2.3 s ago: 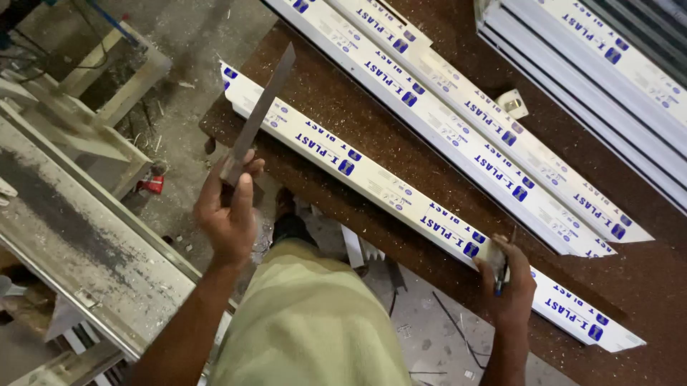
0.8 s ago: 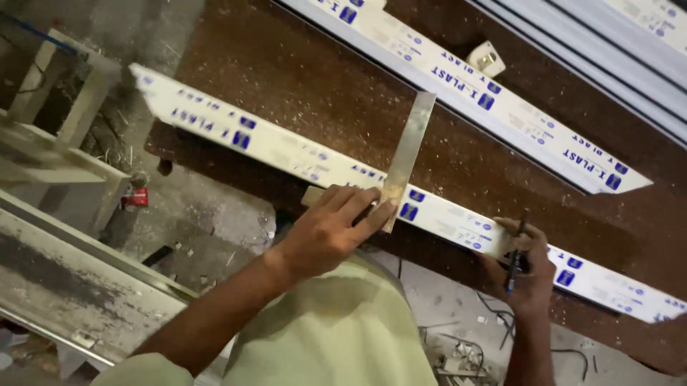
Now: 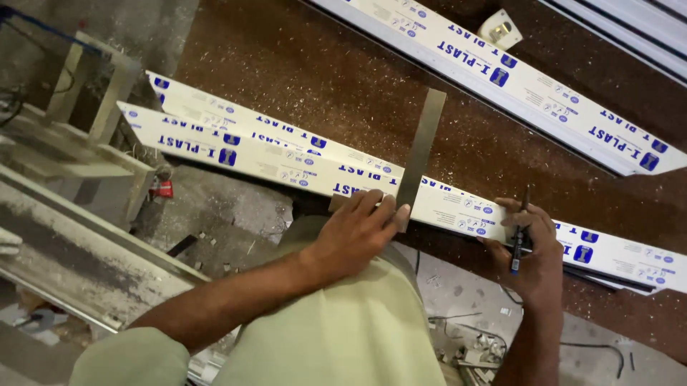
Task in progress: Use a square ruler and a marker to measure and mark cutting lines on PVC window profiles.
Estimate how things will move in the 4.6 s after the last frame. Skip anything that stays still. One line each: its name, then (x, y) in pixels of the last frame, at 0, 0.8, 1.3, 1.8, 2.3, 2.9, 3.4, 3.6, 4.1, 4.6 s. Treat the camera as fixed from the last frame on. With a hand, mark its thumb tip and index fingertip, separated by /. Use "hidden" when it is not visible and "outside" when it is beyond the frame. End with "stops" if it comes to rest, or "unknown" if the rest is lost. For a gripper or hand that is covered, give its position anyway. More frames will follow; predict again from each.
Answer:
blue marker pen: (520, 232) (517, 236) (515, 237) (516, 237) (509, 247) (476, 231) (473, 230) (472, 231) (463, 226) (461, 223)
white mitred PVC profile: (397, 197) (399, 214) (403, 209) (404, 207) (408, 216) (401, 207) stops
left hand: (384, 234)/(404, 206) (388, 231)/(408, 207) (384, 232)/(404, 206) (383, 236)/(402, 211) (377, 225)/(409, 216) (375, 223)/(404, 211) (377, 227)/(406, 210) stops
right hand: (484, 240)/(507, 225) (483, 243)/(503, 226) (484, 245)/(502, 227) (484, 244)/(503, 229) (474, 246)/(488, 221) (458, 216)/(461, 204) (456, 218)/(458, 206) (454, 218)/(456, 207) (445, 214)/(446, 205) (444, 212)/(447, 203)

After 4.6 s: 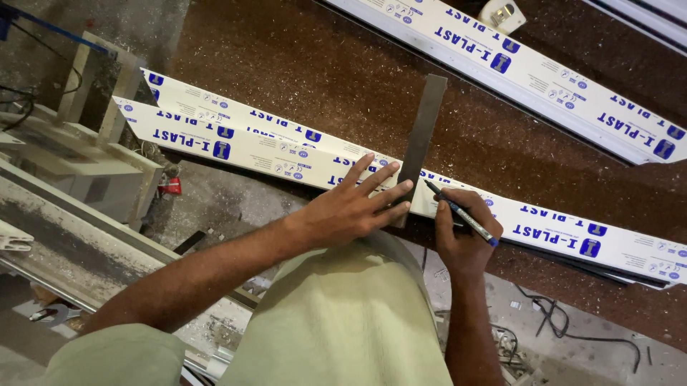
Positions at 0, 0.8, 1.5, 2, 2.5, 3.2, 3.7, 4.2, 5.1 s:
metal try square: (418, 148) (418, 149) (418, 149) (418, 150) (418, 149) (417, 148) (418, 148) (416, 149) (412, 162)
blue marker pen: (462, 212) (459, 211) (459, 214) (460, 213) (460, 214) (458, 212) (459, 211) (459, 211) (502, 248)
right hand: (443, 201)/(446, 192) (443, 199)/(444, 190) (442, 201)/(443, 193) (443, 201)/(443, 193) (442, 201)/(443, 192) (440, 199)/(442, 193) (441, 199)/(442, 191) (440, 200)/(440, 192) (488, 229)/(485, 213)

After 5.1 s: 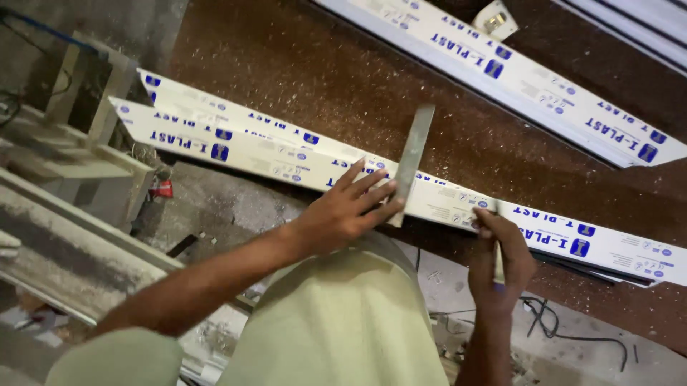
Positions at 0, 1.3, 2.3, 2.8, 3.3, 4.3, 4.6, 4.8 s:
metal try square: (410, 165) (264, 162) (281, 139) (414, 132) (427, 116) (433, 121) stops
blue marker pen: (498, 249) (515, 191) (543, 200) (555, 205) (550, 210) (529, 208) (484, 196) (482, 194)
white mitred PVC profile: (391, 194) (420, 207) stops
white mitred PVC profile: (479, 59) (479, 59) (391, 110) (405, 146) (413, 146) (416, 155) (415, 165) (412, 163)
left hand: (374, 220)/(399, 202) (264, 232)/(250, 210) (277, 211)/(271, 191) (379, 180)/(411, 160) (381, 175)/(408, 159) (389, 191)/(422, 173) (386, 197)/(421, 178) (385, 198)/(420, 178)
right hand: (484, 231)/(481, 215) (481, 181)/(500, 155) (499, 193)/(532, 170) (514, 211)/(540, 186) (514, 210)/(535, 195) (496, 203)/(511, 183) (441, 206)/(470, 176) (444, 199)/(467, 176)

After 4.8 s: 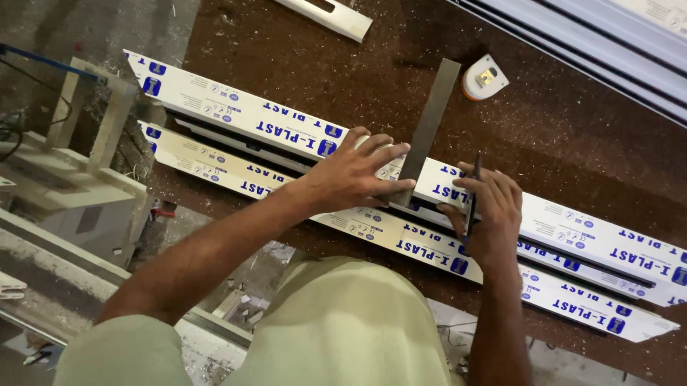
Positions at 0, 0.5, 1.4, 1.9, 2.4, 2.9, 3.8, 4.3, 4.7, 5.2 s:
blue marker pen: (472, 198) (471, 199) (470, 199) (471, 200) (470, 198) (469, 200) (468, 183) stops
left hand: (383, 205)/(415, 185) (382, 206)/(416, 186) (383, 208)/(415, 186) (382, 207)/(415, 186) (382, 207)/(416, 186) (383, 207)/(415, 186) (385, 200)/(413, 185) (380, 188)/(413, 183) (383, 196)/(414, 183) (379, 184)/(413, 182)
right hand: (438, 205)/(458, 183) (438, 204)/(458, 184) (438, 204)/(456, 184) (439, 204)/(457, 185) (438, 203)/(457, 184) (435, 203)/(455, 181) (444, 174)/(447, 169) stops

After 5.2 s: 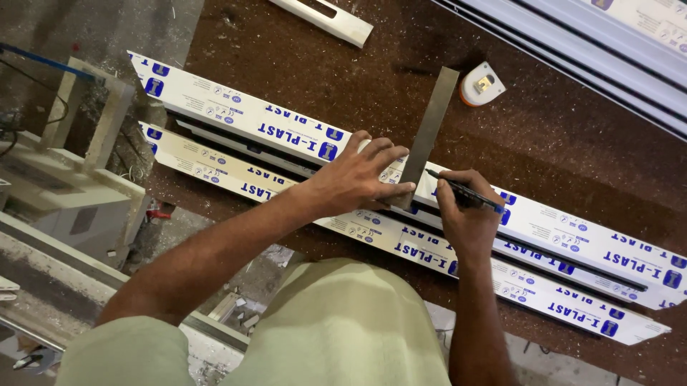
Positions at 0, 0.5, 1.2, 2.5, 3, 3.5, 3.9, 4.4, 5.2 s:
metal try square: (424, 138) (423, 137) (421, 135) (404, 127) (338, 139) (315, 148) (377, 138) (400, 116) (432, 83)
blue marker pen: (465, 191) (457, 215) (465, 187) (477, 192) (481, 183) (501, 177) (513, 223) (544, 294) (528, 261)
white mitred PVC profile: (406, 175) (401, 175) (394, 180) (389, 194) (362, 240) (372, 228) (295, 227) stops
left hand: (380, 188)/(413, 187) (384, 200)/(414, 187) (382, 195)/(415, 185) (370, 172)/(384, 150) (320, 197)/(320, 169) (310, 204)/(307, 179) (354, 162)/(376, 142) (428, 102)/(460, 94) (481, 237)/(535, 243)
right hand: (441, 181)/(444, 176) (432, 205)/(434, 200) (443, 176)/(447, 170) (450, 185)/(465, 163) (452, 186)/(469, 162) (482, 163)/(502, 143) (497, 203)/(508, 195) (531, 259)/(543, 254) (519, 230)/(513, 231)

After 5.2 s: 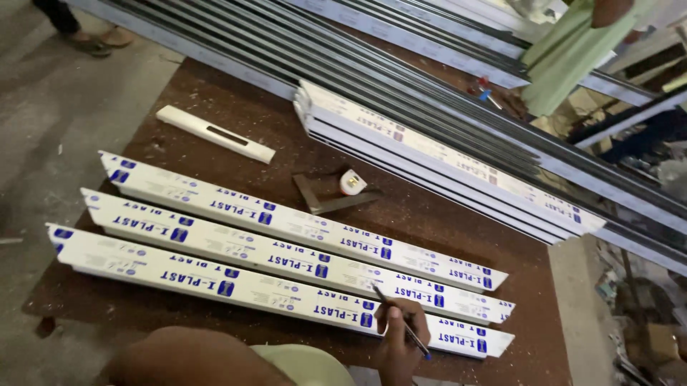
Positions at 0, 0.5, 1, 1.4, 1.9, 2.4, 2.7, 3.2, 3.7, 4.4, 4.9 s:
blue marker pen: (401, 322) (425, 345) (398, 334) (427, 339) (429, 333) (377, 307) (440, 249) (427, 242) stops
blue pen cap: hidden (371, 247) (368, 267) (373, 301) (386, 313) (339, 297) (438, 235) (427, 228) stops
white mitred PVC profile: (281, 297) (281, 297) (281, 297) (281, 297) (281, 297) (281, 297) (281, 297) (281, 297) (281, 297) (284, 307) (299, 310)
white mitred PVC profile: (308, 227) (308, 227) (308, 227) (308, 227) (308, 227) (308, 227) (308, 227) (308, 227) (304, 240) (304, 249) (312, 253)
left hand: (374, 289)/(401, 284) (376, 259)/(376, 249) (365, 272)/(370, 265) (382, 317)/(381, 306) (389, 323)/(379, 323) (340, 313)/(333, 305) (262, 297)/(258, 267) (252, 304)/(253, 266) (260, 273)/(272, 251) (273, 306)/(276, 281) (273, 311)/(284, 291)
right hand: (392, 307)/(389, 309) (434, 355)/(440, 336) (400, 333)/(412, 329) (423, 344)/(430, 324) (418, 330)/(433, 321) (380, 306)/(377, 304) (433, 249)/(437, 241) (394, 261)/(400, 243) (371, 278)/(378, 248) (370, 271)/(378, 251) (358, 264)/(363, 242)

